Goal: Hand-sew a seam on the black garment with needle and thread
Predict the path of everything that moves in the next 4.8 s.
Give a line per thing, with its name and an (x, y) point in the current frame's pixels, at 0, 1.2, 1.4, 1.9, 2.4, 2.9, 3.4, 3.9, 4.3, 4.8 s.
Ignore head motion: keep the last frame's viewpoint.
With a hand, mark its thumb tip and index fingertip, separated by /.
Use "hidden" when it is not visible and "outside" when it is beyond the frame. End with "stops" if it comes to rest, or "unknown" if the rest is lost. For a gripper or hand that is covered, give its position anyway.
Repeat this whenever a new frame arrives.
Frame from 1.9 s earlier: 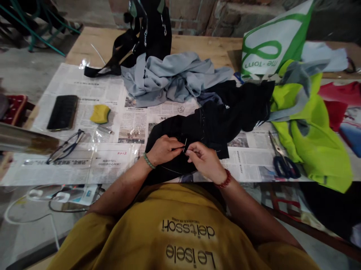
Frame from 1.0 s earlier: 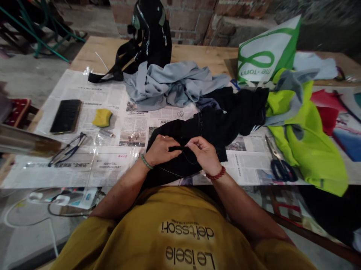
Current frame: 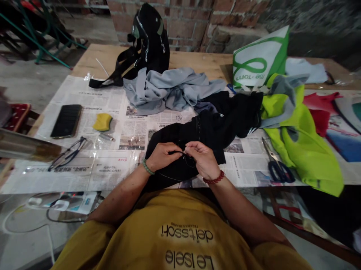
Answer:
sewing needle with thread: (185, 149) (244, 107) (258, 99) (260, 96) (215, 117) (178, 143) (177, 146) (176, 148) (180, 148) (180, 146)
left hand: (181, 153)/(184, 154) (181, 155)/(182, 154) (181, 155)/(181, 154) (175, 152)/(177, 151) (172, 150)/(174, 149) (173, 150)/(175, 150) (173, 150)/(175, 151) (173, 150)/(176, 151) (177, 151)/(179, 152) (178, 153)/(180, 153)
right hand: (186, 148)/(186, 145) (244, 106)/(241, 109) (259, 98)/(256, 100) (259, 96)/(258, 98) (216, 117)/(216, 116) (185, 143)/(179, 143) (185, 145)/(177, 144) (184, 146)/(176, 148) (181, 143)/(180, 136) (176, 139)/(181, 148)

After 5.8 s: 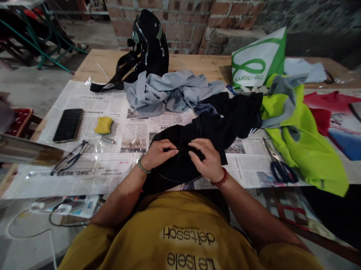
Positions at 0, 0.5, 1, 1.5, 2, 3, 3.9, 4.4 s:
sewing needle with thread: (187, 148) (180, 152) (181, 151) (183, 151) (181, 151) (223, 134) (241, 121) (176, 158)
left hand: (178, 150)/(177, 152) (178, 151)/(178, 153) (180, 151)/(179, 153) (180, 151)/(179, 153) (180, 152)/(179, 153) (180, 153)/(178, 154) (173, 156)/(174, 152) (172, 152)/(173, 151)
right hand: (191, 151)/(188, 144) (181, 155)/(180, 154) (183, 154)/(180, 153) (186, 152)/(184, 154) (184, 153)/(182, 154) (219, 131)/(215, 133) (237, 123)/(233, 123) (179, 164)/(175, 165)

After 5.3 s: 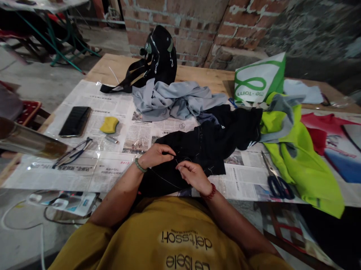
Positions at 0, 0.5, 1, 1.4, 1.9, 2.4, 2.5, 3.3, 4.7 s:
sewing needle with thread: (177, 160) (179, 159) (183, 160) (181, 157) (180, 156) (190, 150) (194, 144) (185, 152) (182, 152)
left hand: (173, 157)/(176, 156) (177, 157)/(179, 157) (181, 160)/(182, 161) (176, 156)/(180, 150) (178, 155)/(181, 151) (179, 156)/(184, 156) (180, 157)/(185, 156) (178, 153)/(181, 153) (182, 153)/(179, 158)
right hand: (179, 167)/(175, 169) (179, 161)/(177, 164) (180, 159)/(181, 165) (181, 160)/(182, 159) (182, 159)/(183, 158) (190, 154)/(189, 149) (194, 148)/(191, 145) (186, 149)/(188, 147) (184, 148)/(186, 152)

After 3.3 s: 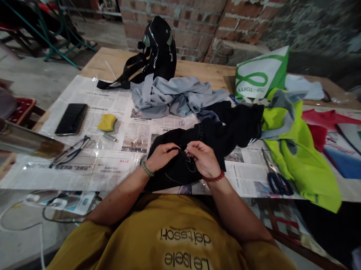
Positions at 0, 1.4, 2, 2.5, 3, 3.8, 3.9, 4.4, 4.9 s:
sewing needle with thread: (186, 150) (183, 150) (199, 138) (210, 123) (241, 106) (240, 106) (239, 106) (186, 136) (178, 147)
left hand: (178, 151)/(182, 151) (183, 151)/(180, 156) (183, 153)/(180, 157) (180, 153)/(177, 152) (179, 152)/(176, 150) stops
right hand: (187, 147)/(188, 145) (185, 146)/(187, 150) (196, 137)/(198, 142) (209, 122)/(210, 121) (240, 106)/(242, 106) (241, 105)/(241, 105) (242, 105)/(242, 106) (190, 137)/(184, 136) (185, 148)/(176, 149)

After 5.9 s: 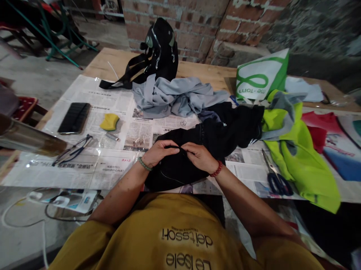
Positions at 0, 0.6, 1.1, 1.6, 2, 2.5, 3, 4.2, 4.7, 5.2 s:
sewing needle with thread: (180, 148) (181, 147) (182, 149) (183, 149) (186, 150) (186, 152) (182, 149) (188, 148) (193, 146) (237, 132)
left hand: (180, 150)/(179, 149) (181, 152)/(181, 150) (182, 153)/(183, 151) (183, 154)/(185, 153) (185, 156)/(188, 155) (185, 156)/(187, 155) (181, 150)/(182, 150) (183, 149)/(180, 150) (185, 149)/(181, 151) (181, 148)/(178, 145)
right hand: (188, 152)/(178, 152) (185, 149)/(180, 149) (184, 149)/(180, 149) (184, 150)/(184, 141) (187, 147)/(184, 145) (186, 146)/(188, 151) (184, 148)/(183, 154) (192, 149)/(188, 149) (201, 143)/(199, 144) (239, 131)/(236, 132)

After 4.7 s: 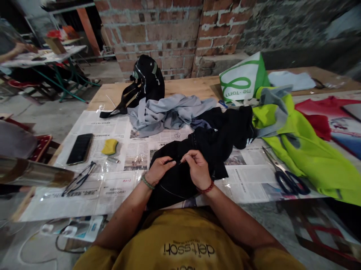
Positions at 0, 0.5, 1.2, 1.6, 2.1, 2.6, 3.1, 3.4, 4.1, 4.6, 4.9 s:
sewing needle with thread: (183, 158) (218, 138) (202, 150) (173, 168) (173, 168) (175, 171) (178, 165) (179, 165) (180, 166) (178, 166) (176, 166)
left hand: (177, 162)/(174, 164) (173, 162)/(170, 158) (169, 159)/(167, 158) (169, 160)/(168, 158) (173, 166)/(175, 164) (174, 172)/(177, 170) (173, 164)/(176, 162) (172, 166)/(178, 164) (175, 167)/(180, 165) (171, 164)/(178, 160) (172, 165)/(177, 162)
right hand: (189, 154)/(188, 155) (219, 138)/(218, 139) (205, 152)/(203, 153) (174, 174)/(174, 175) (174, 171)/(175, 174) (174, 172)/(176, 176) (181, 167)/(180, 171) (180, 167)/(177, 170) (179, 168)/(179, 172) stops

